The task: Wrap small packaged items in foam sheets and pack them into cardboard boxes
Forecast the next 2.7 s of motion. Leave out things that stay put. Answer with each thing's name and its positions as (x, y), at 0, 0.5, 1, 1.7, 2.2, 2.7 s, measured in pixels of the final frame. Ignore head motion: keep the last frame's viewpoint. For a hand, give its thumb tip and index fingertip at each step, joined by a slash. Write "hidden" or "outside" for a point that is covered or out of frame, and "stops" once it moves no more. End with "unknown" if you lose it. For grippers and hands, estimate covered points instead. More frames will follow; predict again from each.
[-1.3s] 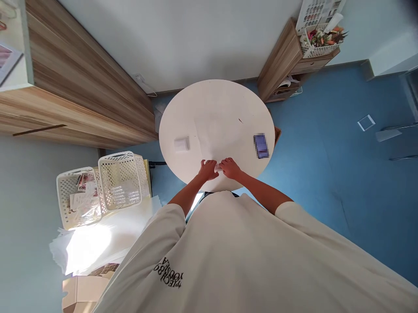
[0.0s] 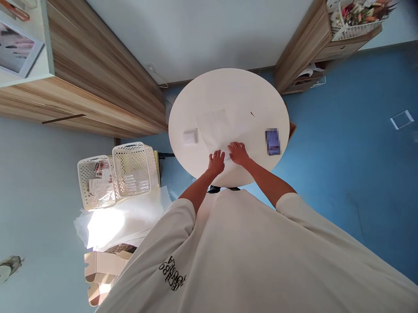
left hand: (222, 164)/(225, 154) (222, 164)/(225, 155) (218, 152)/(221, 145) (219, 162)/(224, 152) (224, 166)/(227, 151) (219, 163)/(222, 154)
right hand: (231, 154)/(227, 148) (235, 163)/(229, 152) (236, 154)/(237, 142) (234, 155)/(238, 151) (233, 157)/(235, 156) (226, 161)/(224, 157)

